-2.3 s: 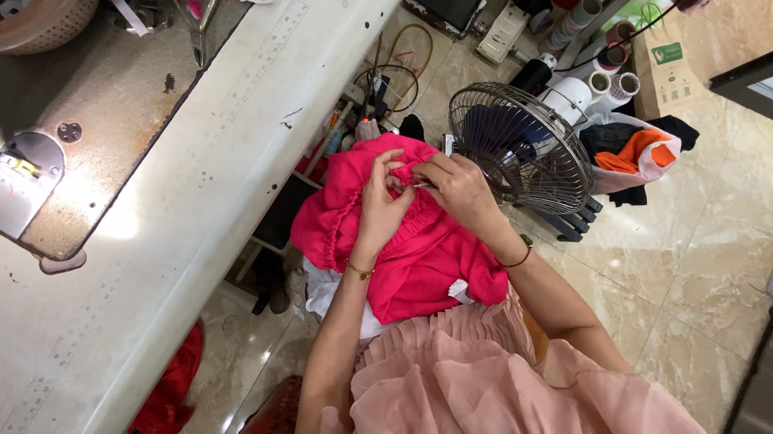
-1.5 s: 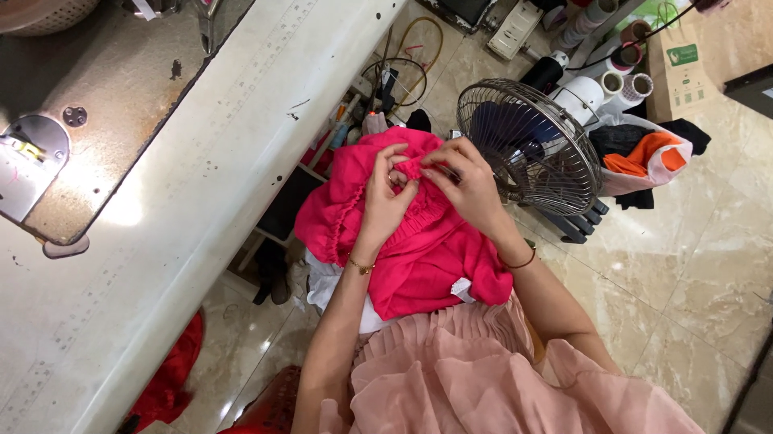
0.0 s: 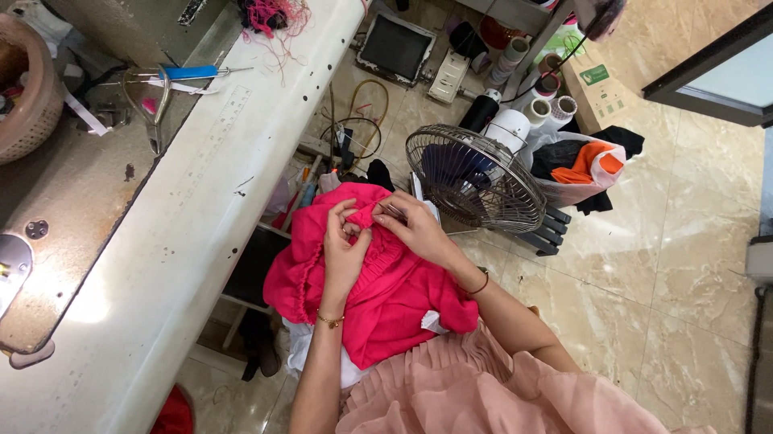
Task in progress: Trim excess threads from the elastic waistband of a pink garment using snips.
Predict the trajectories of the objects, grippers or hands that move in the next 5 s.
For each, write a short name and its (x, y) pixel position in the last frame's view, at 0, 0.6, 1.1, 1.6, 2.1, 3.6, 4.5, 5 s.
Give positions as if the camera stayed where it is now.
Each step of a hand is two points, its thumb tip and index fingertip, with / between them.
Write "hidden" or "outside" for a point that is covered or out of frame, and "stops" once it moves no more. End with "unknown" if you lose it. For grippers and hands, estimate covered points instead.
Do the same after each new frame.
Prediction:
metal thread snips: (396, 216) (393, 215) (392, 215) (390, 215) (390, 214) (400, 206) (400, 206) (412, 200)
left hand: (369, 229)/(355, 202) (368, 231)/(354, 203) (367, 231)/(351, 203) (367, 231)/(351, 205) (366, 231)/(350, 205) (361, 220)/(355, 203) stops
right hand: (378, 220)/(378, 212) (378, 221)/(376, 213) (375, 220)/(374, 215) (375, 220)/(373, 214) (375, 221)/(372, 215) (383, 208)/(389, 209) (385, 215)/(382, 199) (394, 200)/(392, 192)

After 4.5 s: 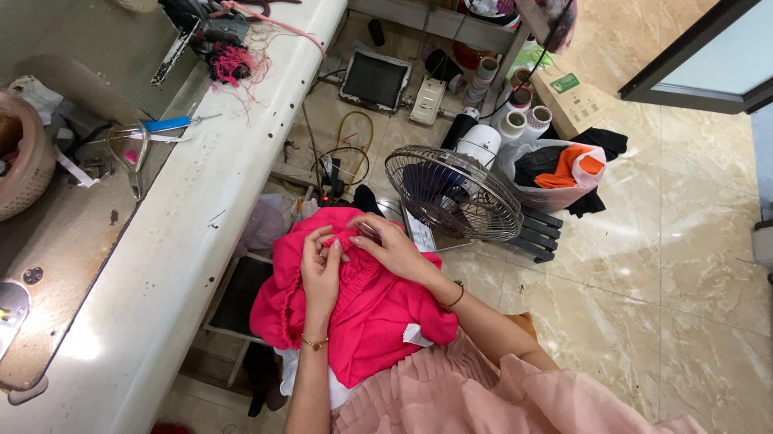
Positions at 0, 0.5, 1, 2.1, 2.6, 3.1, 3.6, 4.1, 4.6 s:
metal thread snips: (368, 231) (382, 225) (370, 244) (360, 244) (355, 246) (360, 246) (366, 240) (360, 248) (364, 241)
right hand: (354, 240)/(351, 226) (363, 226)/(362, 218) (353, 246)/(348, 234) (348, 248)/(349, 239) (352, 253)/(345, 237) (350, 252)/(348, 237) (350, 242)/(354, 237) (347, 254)/(348, 241) (349, 244)/(352, 237)

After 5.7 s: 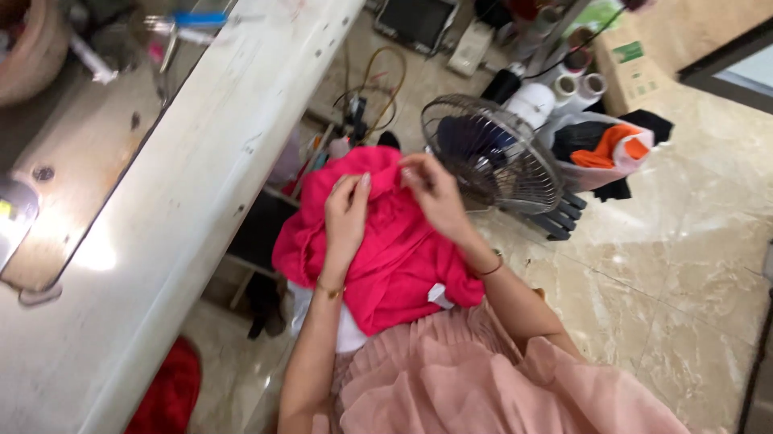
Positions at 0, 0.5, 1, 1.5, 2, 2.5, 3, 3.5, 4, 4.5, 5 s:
metal thread snips: (419, 180) (409, 200) (418, 183) (407, 190) (421, 182) (411, 183) (408, 185) (403, 215) (406, 227) (417, 198) (428, 213)
left hand: (366, 178)/(369, 182) (369, 177)/(372, 183) (371, 179)/(372, 184) (370, 178)/(373, 189) (364, 173)/(373, 184) (370, 176)/(376, 187) (376, 185)/(376, 183) (374, 217)/(369, 228) (358, 217)/(363, 224) (344, 195)/(339, 188) (360, 191)/(371, 184)
right hand: (404, 177)/(400, 166) (387, 194)/(385, 180) (395, 182)/(400, 182) (388, 192)/(391, 184) (402, 176)/(398, 172) (389, 185)/(391, 177) (390, 184)/(393, 180) (395, 188)/(395, 193) (399, 215)/(397, 223) (398, 187)/(403, 183) (410, 186)/(420, 188)

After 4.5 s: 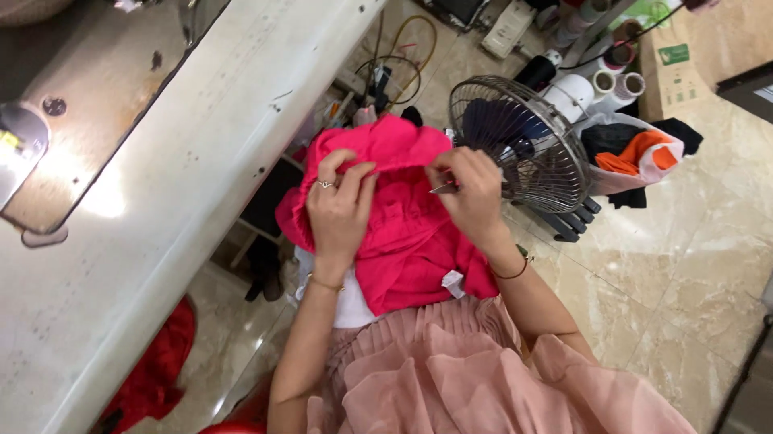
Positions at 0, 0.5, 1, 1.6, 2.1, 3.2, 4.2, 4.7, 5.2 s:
metal thread snips: (444, 187) (455, 204) (452, 188) (444, 194) (450, 186) (442, 189) (435, 185) stops
left hand: (371, 175)/(367, 167) (384, 173)/(395, 166) (387, 170)/(390, 158) (398, 176)/(397, 162) (396, 174)/(393, 163) (398, 175)/(395, 175) (403, 183)/(403, 173) (394, 178)/(402, 175) (400, 186)/(398, 192)
right hand: (426, 173)/(433, 170) (439, 174)/(451, 177) (426, 172)/(428, 165) (423, 172)/(422, 163) (425, 178)/(425, 168) (420, 183)/(418, 173) (424, 181)/(423, 175) (410, 186)/(413, 167) (417, 192)/(410, 165)

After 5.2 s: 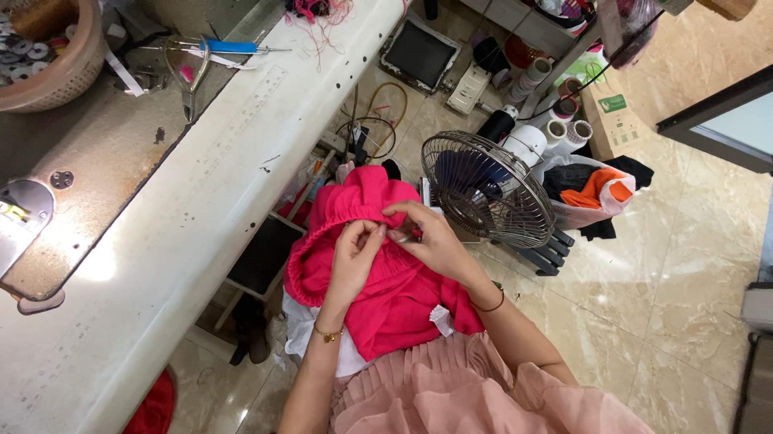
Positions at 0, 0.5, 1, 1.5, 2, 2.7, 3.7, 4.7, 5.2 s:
metal thread snips: (409, 233) (416, 224) (416, 238) (423, 254) (435, 228) (433, 221) (401, 229) (405, 226) (443, 213)
left hand: (381, 231)/(380, 236) (397, 243)/(380, 221) (385, 233)/(384, 218) (375, 256)/(369, 250) (355, 245)/(351, 244) (369, 215)/(368, 206) (375, 217)/(376, 213) (374, 217)/(376, 214) (365, 216)/(365, 212)
right hand: (396, 236)/(387, 212) (408, 224)/(396, 205) (406, 229)/(395, 213) (392, 250)/(392, 229) (405, 227)/(415, 219) (423, 217)/(405, 208) (401, 233)/(393, 209) (404, 230)/(392, 212) (446, 201)/(440, 178)

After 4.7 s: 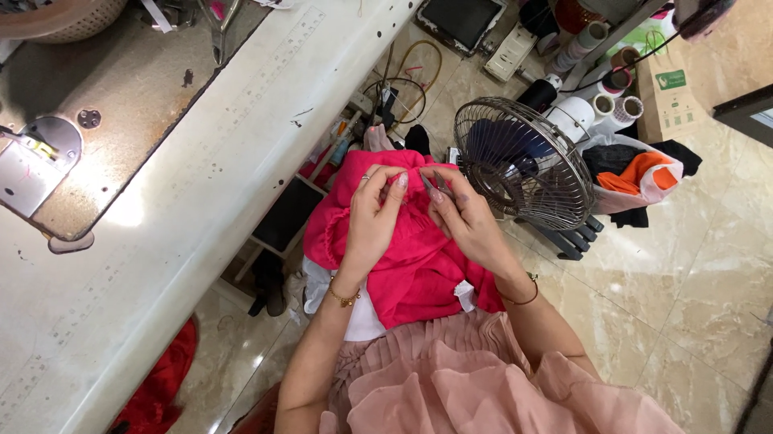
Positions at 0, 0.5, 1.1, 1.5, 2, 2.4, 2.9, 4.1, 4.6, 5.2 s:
bright pink garment: (408, 239) (410, 237) (394, 242) (383, 255) (395, 261) (394, 261) (412, 245) (420, 247) (424, 244) (421, 237)
metal thread snips: (436, 192) (480, 181) (417, 192) (388, 191) (374, 206) (401, 146) hidden (396, 229) (424, 222) (476, 184)
left hand: (404, 180)/(406, 177) (394, 177)/(393, 174) (366, 215)/(358, 213) (329, 214)/(330, 211) (340, 225)/(353, 233) (325, 251)/(308, 219) (334, 236)/(319, 210) (351, 245)/(340, 224) (355, 247)/(346, 220) (358, 242)/(343, 223)
right hand: (435, 196)/(423, 176) (484, 167)/(480, 142) (389, 209)/(401, 197) (370, 185)/(371, 191) (357, 190)/(357, 198) (373, 147)/(380, 134) (343, 213)/(324, 199) (385, 248)/(385, 229) (415, 234)/(402, 203) (462, 198)/(471, 172)

